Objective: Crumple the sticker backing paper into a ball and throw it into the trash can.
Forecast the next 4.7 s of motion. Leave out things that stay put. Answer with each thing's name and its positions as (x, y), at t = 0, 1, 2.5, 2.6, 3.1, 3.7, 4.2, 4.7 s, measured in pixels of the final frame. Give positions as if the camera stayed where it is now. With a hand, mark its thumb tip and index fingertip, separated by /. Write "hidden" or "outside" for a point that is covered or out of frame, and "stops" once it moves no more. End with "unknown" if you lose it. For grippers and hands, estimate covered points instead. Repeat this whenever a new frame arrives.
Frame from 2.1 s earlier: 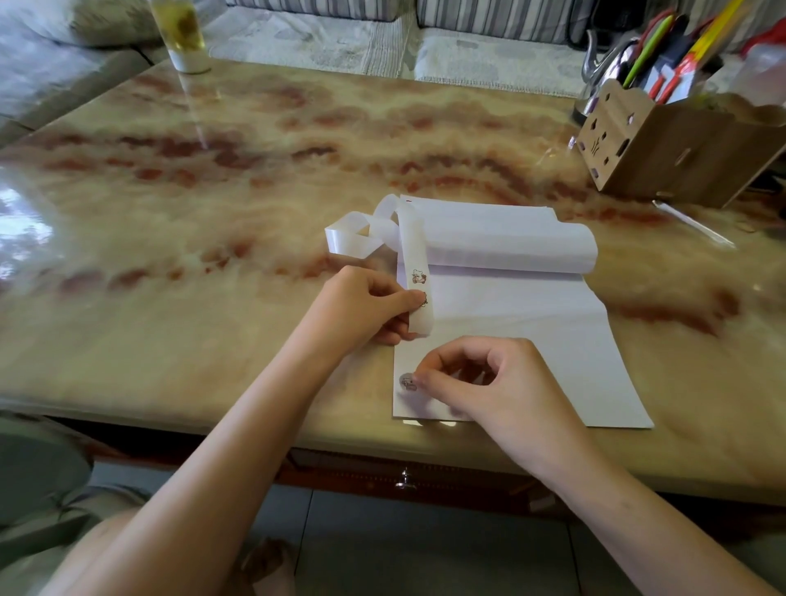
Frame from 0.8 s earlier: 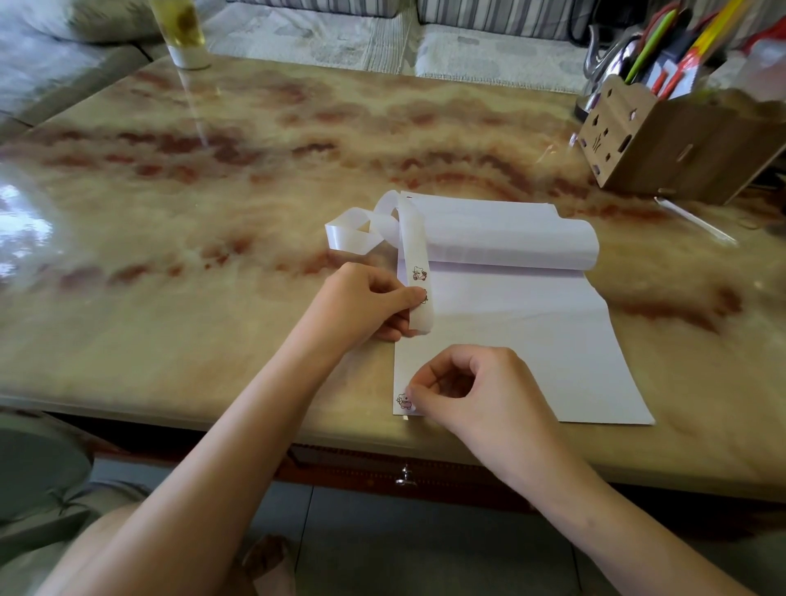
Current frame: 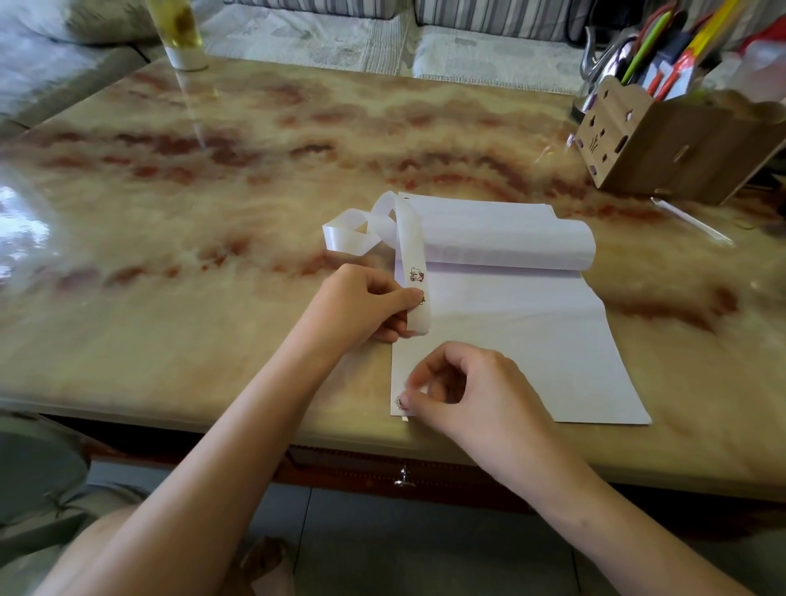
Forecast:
white sticker backing strip: (409, 237) (423, 232) (427, 237) (427, 236) (428, 238) (419, 241) stops
small cartoon sticker: hidden (438, 283) (440, 295) (440, 295) (440, 300) (428, 381) (431, 391) (430, 400)
small cartoon sticker: (416, 275) (433, 258) (441, 272) (442, 271) (443, 278) (429, 288) stops
left hand: (421, 293)/(415, 313) (436, 283)/(437, 279) (436, 271)/(444, 282) (436, 271)/(444, 284) (438, 275)/(441, 290) (425, 287)/(422, 306) stops
right hand: (393, 389)/(409, 378) (447, 281)/(447, 278) (447, 291)/(448, 284) (447, 291)/(448, 284) (446, 293)/(448, 291) (427, 369)/(429, 372) (427, 380)/(430, 383) (422, 390)/(430, 394)

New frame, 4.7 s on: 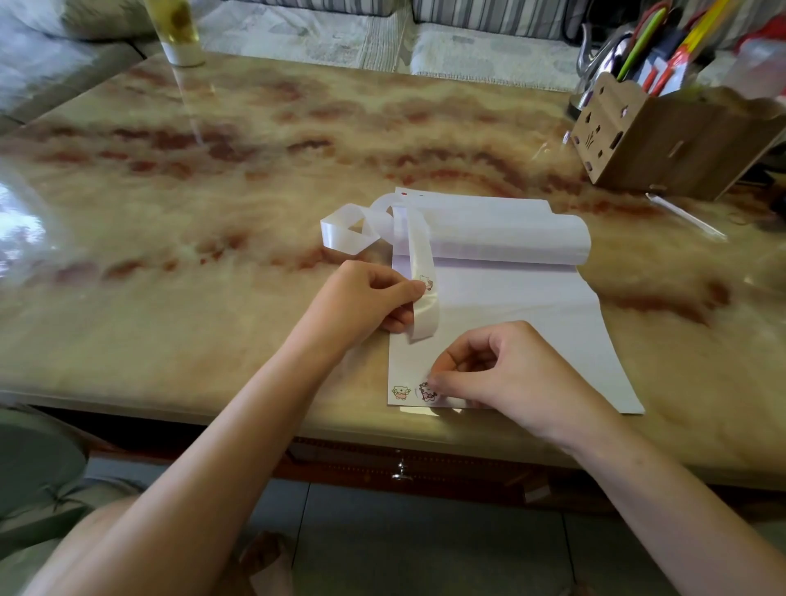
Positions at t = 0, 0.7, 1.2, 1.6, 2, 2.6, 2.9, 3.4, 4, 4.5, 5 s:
small cartoon sticker: (427, 285) (428, 286) (428, 286) (427, 286) (431, 274) (449, 276) (451, 283) (448, 292) (445, 297) (458, 359) (456, 390)
left hand: (421, 284)/(422, 302) (422, 285)/(423, 304) (422, 285)/(424, 304) (423, 283)/(425, 303) (427, 275)/(427, 272) (450, 284)/(451, 279) (451, 291)/(453, 285) (439, 265)/(454, 287) (437, 270)/(448, 292) (419, 273)/(421, 300) (420, 280)/(425, 307)
right hand: (420, 381)/(427, 385) (420, 379)/(428, 383) (421, 382)/(428, 368) (428, 375)/(431, 370) (465, 285)/(463, 283) (459, 278)/(458, 271) (459, 280)/(457, 275) (457, 288)/(455, 283) (453, 292)/(458, 289) (453, 350)/(458, 355) (445, 380)/(452, 383)

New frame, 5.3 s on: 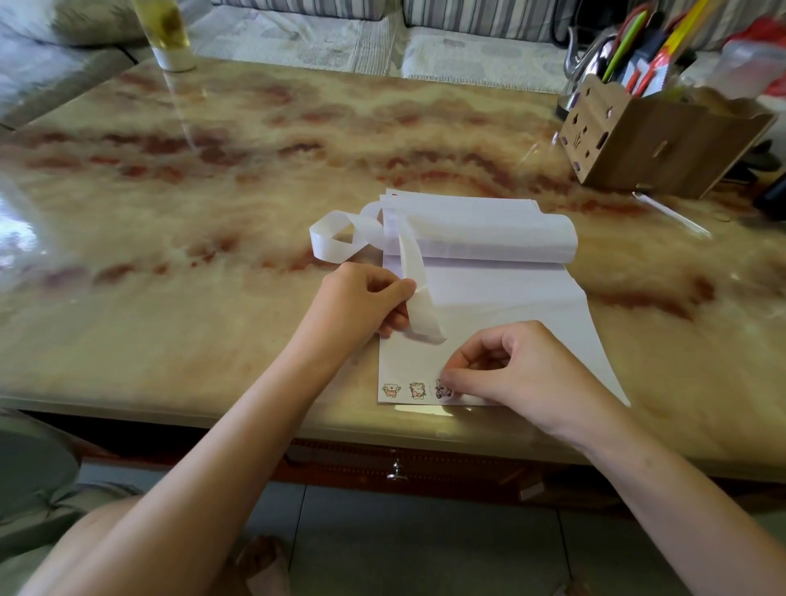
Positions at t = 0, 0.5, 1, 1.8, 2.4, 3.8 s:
white sticker backing strip: (409, 242) (408, 242) (409, 242) (401, 244) (355, 233) outside
left hand: (409, 280)/(414, 306) (409, 281)/(414, 308) (410, 281)/(414, 308) (399, 280)/(399, 283) (331, 253)/(331, 246) unknown
right hand: (434, 377)/(442, 381) (435, 377)/(443, 380) (434, 379)/(442, 379) (442, 357)/(446, 355) (378, 242)/(360, 188) outside

